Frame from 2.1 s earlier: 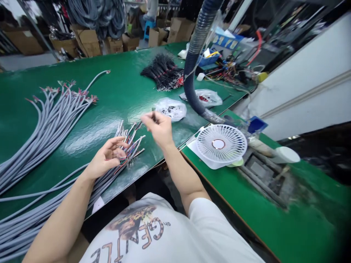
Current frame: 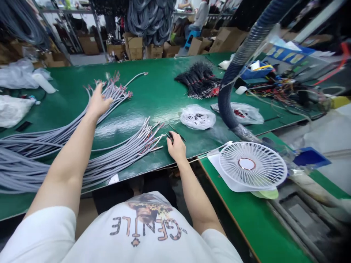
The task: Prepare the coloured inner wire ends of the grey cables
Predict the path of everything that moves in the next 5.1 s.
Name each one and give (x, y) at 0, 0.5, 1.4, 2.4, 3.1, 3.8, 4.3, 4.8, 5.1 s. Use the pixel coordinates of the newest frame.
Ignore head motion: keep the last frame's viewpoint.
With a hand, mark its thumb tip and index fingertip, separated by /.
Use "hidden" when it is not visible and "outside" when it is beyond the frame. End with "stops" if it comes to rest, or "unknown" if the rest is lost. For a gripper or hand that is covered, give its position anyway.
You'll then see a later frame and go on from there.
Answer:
thin black pick tool: (178, 134) (174, 130) (187, 131) (166, 143) (165, 144) (165, 141) (164, 143) hidden hidden
grey cable with coloured wire ends: (69, 131) (95, 128) stops
grey cable with coloured wire ends: hidden (66, 149) (78, 146) (101, 153) (101, 152) (107, 151) (107, 151) stops
left hand: (114, 101)/(102, 85) (114, 148)/(113, 148) (142, 127)/(144, 133) (150, 140)/(158, 133) (151, 141)/(159, 135) (153, 142)/(160, 137) (151, 138)/(156, 137) stops
right hand: (169, 139)/(169, 132) (175, 134)/(175, 130) (188, 133)/(184, 133) (168, 148)/(163, 138) (167, 146)/(162, 139) (167, 144)/(162, 139) (166, 148)/(159, 141) (166, 146)/(161, 138) (166, 145)/(161, 139)

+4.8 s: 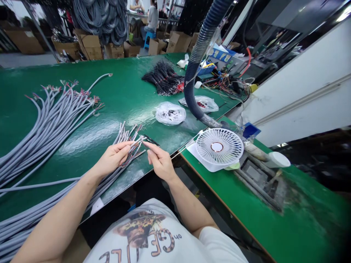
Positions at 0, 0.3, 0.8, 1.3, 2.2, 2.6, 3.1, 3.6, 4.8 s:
thin black pick tool: hidden hidden hidden hidden (152, 151) (151, 152) (152, 152) (151, 153) (141, 149)
left hand: (132, 146)/(137, 143) (133, 147)/(138, 144) (131, 145)/(136, 143) (136, 148)/(140, 147) (133, 151)/(137, 148) (136, 154)/(139, 150) (135, 152)/(137, 149) (136, 153)/(138, 150) (132, 148)/(133, 146)
right hand: (149, 151)/(141, 143) (148, 149)/(142, 144) (148, 152)/(141, 145) (144, 151)/(137, 149) (156, 154)/(150, 153) (153, 154)/(146, 153) (157, 156)/(152, 154) (156, 155)/(150, 155) (144, 152)/(139, 151)

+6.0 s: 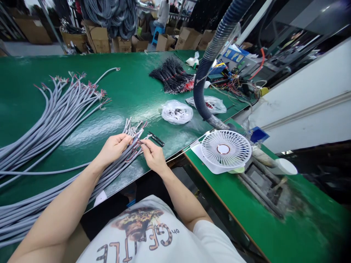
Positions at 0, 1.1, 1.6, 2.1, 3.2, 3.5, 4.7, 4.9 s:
thin black pick tool: (140, 142) (138, 142) (137, 141) (137, 141) (148, 144) (146, 144) (146, 144) (150, 143)
grey cable with coloured wire ends: (74, 169) (72, 169) (71, 168) (72, 167) (73, 169) (73, 168) (76, 170) (77, 160)
left hand: (131, 137)/(130, 146) (129, 133)/(128, 144) (130, 134)/(127, 145) (130, 134)/(127, 145) (135, 142)/(132, 151) (136, 144)/(135, 151) (133, 140)/(132, 145) (137, 143)/(137, 146)
right hand: (143, 146)/(137, 143) (141, 145)/(134, 142) (139, 144)/(133, 140) (139, 144)/(132, 141) (151, 147)/(147, 147) (149, 147)/(146, 148) (149, 147)/(144, 147) (154, 145)/(150, 145)

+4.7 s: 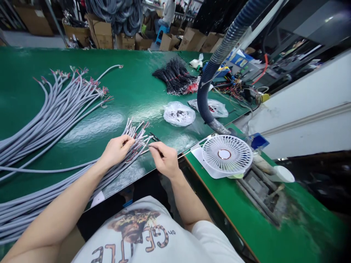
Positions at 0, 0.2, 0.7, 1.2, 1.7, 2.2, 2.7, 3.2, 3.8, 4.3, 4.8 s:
thin black pick tool: (149, 145) (152, 143) (150, 146) (149, 145) (148, 145) (139, 152) (138, 141) (137, 141) (138, 139) (144, 140) (136, 139)
grey cable with coloured wire ends: (74, 168) (76, 157) (75, 154) (76, 154) (77, 153) (72, 162) (70, 162) (71, 161) (71, 162) (71, 165) (69, 164)
left hand: (134, 140)/(133, 145) (138, 143)/(138, 145) (138, 144)/(138, 145) (139, 144)/(138, 145) (138, 147)/(139, 148) (131, 136)/(133, 140) (131, 136)/(133, 137) (131, 135)/(133, 137) (132, 137)/(134, 138) (128, 134)/(128, 135) (129, 135)/(127, 144)
right hand: (151, 148)/(146, 147) (157, 147)/(152, 146) (152, 149)/(148, 150) (150, 148)/(146, 149) (149, 148)/(145, 149) (141, 155)/(136, 154) (139, 144)/(134, 141) (139, 144)/(134, 142) (138, 140)/(134, 141) (146, 143)/(140, 142) (137, 142)/(132, 138)

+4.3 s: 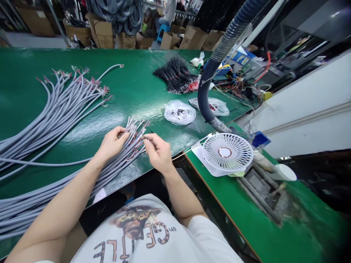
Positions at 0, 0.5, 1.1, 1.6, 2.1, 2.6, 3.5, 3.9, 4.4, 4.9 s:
thin black pick tool: (145, 138) (137, 138) (138, 136) (132, 146) (148, 139) (146, 141) (142, 137) (143, 138) (135, 152) (142, 138)
grey cable with coloured wire ends: (74, 163) (72, 162) (74, 160) (71, 162) (75, 152) (76, 150) (74, 149) (73, 158) (73, 161) (71, 163)
left hand: (129, 133)/(129, 134) (130, 134)/(128, 143) (133, 137)/(132, 145) (130, 134)/(132, 138) (133, 138)/(137, 136) (134, 138)/(137, 135) (134, 140)/(132, 128) (134, 140)/(139, 139) (133, 140)/(137, 125) (131, 134)/(131, 123)
right hand: (146, 142)/(140, 140) (138, 141)/(132, 137) (137, 137)/(135, 139) (134, 151)/(127, 151) (150, 141)/(147, 142) (147, 143)/(145, 144) (143, 140)/(141, 141) (144, 140)/(143, 142) (135, 154)/(132, 155) (143, 141)/(137, 137)

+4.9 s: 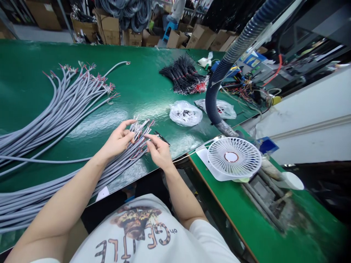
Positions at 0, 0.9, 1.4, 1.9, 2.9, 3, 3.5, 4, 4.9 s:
thin black pick tool: (147, 138) (142, 136) (148, 132) (149, 132) (150, 154) (161, 143) (155, 143) (153, 139) (150, 141)
grey cable with coloured wire ends: (75, 161) (77, 159) (75, 160) (77, 158) (73, 155) (71, 156) (75, 159) (79, 155) (81, 149)
left hand: (136, 134)/(136, 122) (138, 138)/(137, 134) (140, 139)/(141, 135) (142, 140)/(140, 141) (130, 140)/(122, 144) (127, 135)/(120, 142) (139, 135)/(137, 137) (139, 139)/(142, 136) (138, 140)/(140, 127)
right hand: (148, 141)/(142, 137) (142, 137)/(140, 139) (147, 133)/(147, 132) (147, 136)/(145, 133) (146, 132)/(141, 132) (156, 127)/(151, 126) (146, 130)/(148, 133) (157, 142)/(151, 138) (150, 143)/(145, 142)

